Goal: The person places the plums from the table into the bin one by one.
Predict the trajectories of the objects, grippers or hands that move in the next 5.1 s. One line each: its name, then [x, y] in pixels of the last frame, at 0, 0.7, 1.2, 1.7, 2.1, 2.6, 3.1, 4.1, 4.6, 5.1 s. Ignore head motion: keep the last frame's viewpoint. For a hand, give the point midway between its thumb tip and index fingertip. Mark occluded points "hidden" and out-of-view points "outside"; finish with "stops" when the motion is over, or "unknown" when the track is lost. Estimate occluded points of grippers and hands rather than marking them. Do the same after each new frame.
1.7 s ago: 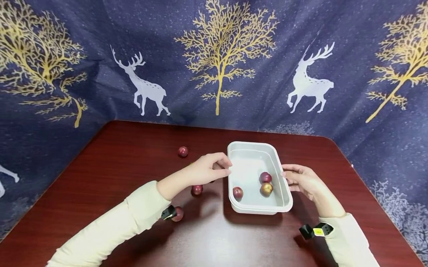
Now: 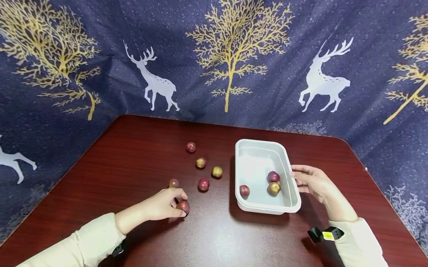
red and yellow-green plum: [183, 208] [187, 205] [199, 200] [209, 194] [213, 187] [223, 175] [234, 167] [259, 165] [264, 168] [271, 178]
left hand: [185, 210] [188, 208] [199, 200] [207, 194] [212, 187] [220, 175] [232, 167] [257, 163] [264, 168] [265, 169]

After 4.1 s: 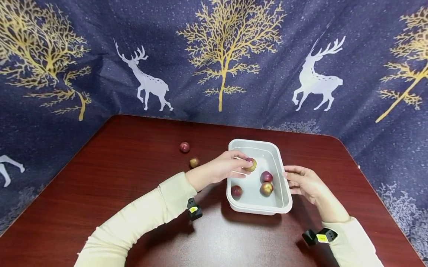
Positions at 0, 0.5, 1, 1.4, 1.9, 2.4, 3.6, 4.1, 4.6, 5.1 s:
red and yellow-green plum: [250, 165] [256, 167] [263, 178] [269, 200] stops
left hand: [250, 163] [256, 167] [258, 169] [257, 168] [254, 166] [243, 164] [204, 186] [199, 190] [197, 188] [199, 185]

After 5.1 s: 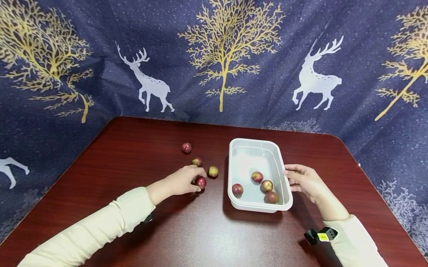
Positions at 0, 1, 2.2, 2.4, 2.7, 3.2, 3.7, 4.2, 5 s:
red plum: [201, 182] [207, 176] [231, 159] [239, 158] [247, 159] [260, 171] [265, 186] [262, 200] [262, 200]
left hand: [201, 185] [207, 177] [231, 158] [239, 156] [248, 158] [261, 169] [266, 185] [265, 190] [265, 181]

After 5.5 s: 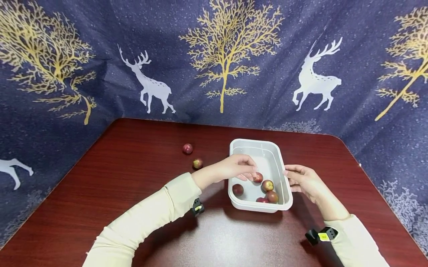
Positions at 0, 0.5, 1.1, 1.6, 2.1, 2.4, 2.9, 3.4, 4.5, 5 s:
yellow and red plum: [214, 171] [214, 171] [214, 171] [214, 171] [214, 172] [215, 172] [215, 172] [214, 172] [215, 159] [222, 153]
left hand: [256, 171] [239, 161] [223, 162] [219, 166] [215, 171] [216, 174] [216, 175] [215, 174] [215, 160] [223, 154]

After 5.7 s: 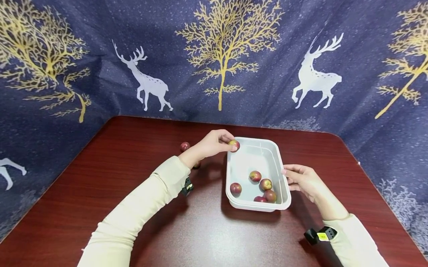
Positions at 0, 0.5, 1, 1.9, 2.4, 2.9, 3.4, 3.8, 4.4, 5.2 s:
yellow and red plum: [234, 145] [246, 147] [259, 154] [262, 161] [266, 172] stops
left hand: [234, 145] [247, 146] [260, 154] [262, 161] [262, 161] [263, 160] [263, 159] [252, 166] [231, 182] [194, 188]

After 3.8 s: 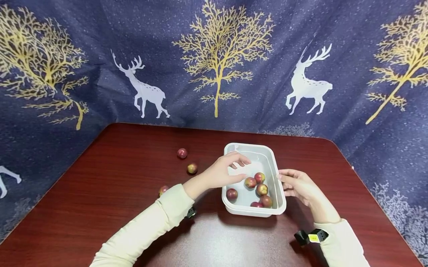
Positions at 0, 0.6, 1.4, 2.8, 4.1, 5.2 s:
purple-red plum with yellow patch: [164, 191] [164, 191] hidden hidden [179, 184] [195, 170]
left hand: [248, 170] [227, 186] [190, 193] [174, 197] [184, 179] [198, 168]

